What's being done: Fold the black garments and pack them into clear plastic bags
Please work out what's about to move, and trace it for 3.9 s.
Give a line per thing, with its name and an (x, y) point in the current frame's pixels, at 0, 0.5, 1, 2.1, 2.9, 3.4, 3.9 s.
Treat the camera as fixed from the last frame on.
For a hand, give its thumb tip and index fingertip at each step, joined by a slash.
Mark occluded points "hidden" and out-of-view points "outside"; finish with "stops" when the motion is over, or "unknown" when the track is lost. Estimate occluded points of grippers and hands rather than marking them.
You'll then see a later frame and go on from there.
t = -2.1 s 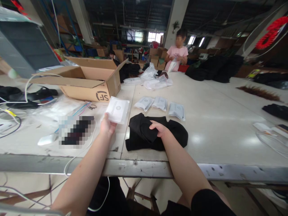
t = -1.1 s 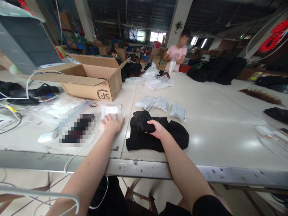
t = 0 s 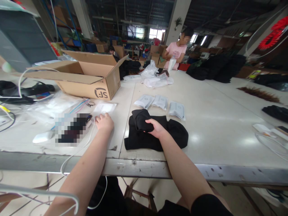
black garment: (143, 120) (137, 118) (141, 124) (153, 127) (154, 137) (153, 133) (152, 135)
left hand: (110, 118)/(108, 115) (136, 117)/(138, 114) (135, 122)/(134, 116) (130, 121)/(125, 111) (128, 114)/(126, 115) (125, 109)/(124, 107) (146, 142)/(146, 126)
right hand: (146, 121)/(146, 121) (141, 118)/(140, 116) (148, 119)/(149, 115) (192, 118)/(195, 115) (182, 116)/(183, 121) (184, 118)/(185, 117) (157, 127)/(161, 120)

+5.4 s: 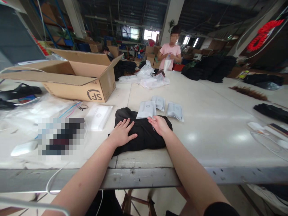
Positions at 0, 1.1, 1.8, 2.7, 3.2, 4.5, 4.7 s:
frosted plastic bag: (147, 109) (148, 112) (145, 114) (148, 121) (144, 119) (106, 114) (108, 113)
black garment: hidden hidden hidden (151, 121) (151, 122) (150, 137) (149, 138)
left hand: (137, 135)/(134, 123) (134, 119)/(132, 114) (143, 126)/(143, 127) (143, 128)/(143, 129) (147, 132)/(147, 124) (103, 116)/(94, 111) (106, 120)/(99, 111)
right hand: (154, 116)/(154, 116) (153, 118)/(155, 119) (143, 123)/(146, 128) (159, 114)/(160, 121) (145, 122)/(150, 130) (161, 132)/(156, 130) (159, 134)/(152, 131)

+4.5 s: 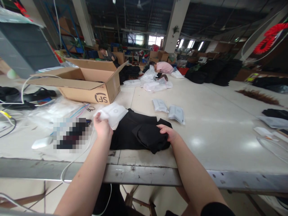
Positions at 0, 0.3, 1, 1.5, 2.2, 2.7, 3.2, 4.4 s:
frosted plastic bag: (112, 115) (113, 114) (109, 116) (106, 116) stops
left hand: (109, 116)/(101, 112) (111, 120)/(106, 112) (117, 113)/(109, 110) (115, 116)/(107, 115) (113, 117)/(107, 114) (113, 113)/(106, 113) (114, 112)/(107, 110) (113, 116)/(106, 115)
right hand: (161, 133)/(156, 131) (159, 135)/(153, 132) (156, 134)/(151, 132) (155, 133)/(150, 131) stops

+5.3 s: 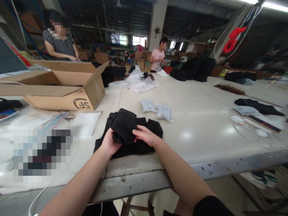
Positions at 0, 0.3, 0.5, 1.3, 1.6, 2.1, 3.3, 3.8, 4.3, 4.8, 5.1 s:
black garment: (124, 126) (129, 130) (128, 129) (124, 129) (132, 123) (130, 131) (129, 137) (130, 136) (129, 136) stops
left hand: (119, 124)/(126, 123) (125, 125)/(120, 118) (125, 126)/(118, 118) (124, 125)/(123, 117) (114, 121)/(111, 115) (109, 123)/(109, 123) (111, 128)/(108, 128) (119, 138)/(117, 134) (105, 139)/(113, 137) (127, 139)/(128, 128) (119, 133)/(115, 125)
right hand: (133, 129)/(133, 131) (140, 119)/(140, 121) (136, 127)/(140, 116) (130, 134)/(127, 129) (160, 118)/(161, 116) (151, 121)/(153, 119) (155, 125)/(158, 127) (159, 120)/(160, 120) (158, 141)/(154, 139) (143, 135)/(141, 126) (144, 143)/(140, 127)

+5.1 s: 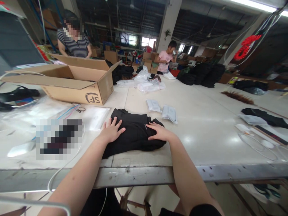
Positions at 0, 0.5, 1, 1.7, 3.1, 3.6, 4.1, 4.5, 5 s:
frosted plastic bag: (154, 106) (154, 106) (154, 106) (154, 106) (154, 104) (135, 111) (134, 118) (123, 120) (125, 118)
right hand: (149, 140)/(146, 125) (145, 125)/(143, 124) (146, 124)/(142, 124) (142, 125)/(141, 125) (154, 107)/(154, 104) (147, 112)/(145, 112) (144, 119)/(142, 119) (139, 123)/(135, 117) (135, 126)/(132, 126)

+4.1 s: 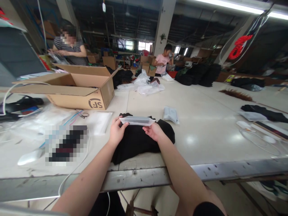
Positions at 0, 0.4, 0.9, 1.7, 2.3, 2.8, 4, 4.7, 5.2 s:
frosted plastic bag: (137, 121) (127, 124) (129, 121) (130, 121) (136, 124) (137, 126) (122, 121) (109, 121) (107, 121)
black garment: hidden hidden hidden hidden hidden (142, 126) (135, 127) (141, 124) (142, 124)
left hand: (127, 122)/(126, 119) (117, 119)/(114, 118) (136, 130)/(135, 125) (136, 131)/(137, 130) (125, 126)/(125, 126) (132, 130)/(133, 130) (112, 122)/(111, 122) (116, 123)/(112, 116) (114, 123)/(108, 119)
right hand: (147, 121)/(145, 121) (142, 126)/(139, 120) (139, 129)/(136, 128) (140, 129)/(135, 129) (149, 122)/(147, 123) (142, 128)/(141, 127) (142, 129)/(142, 124) (146, 128)/(148, 119) (146, 128)/(147, 120)

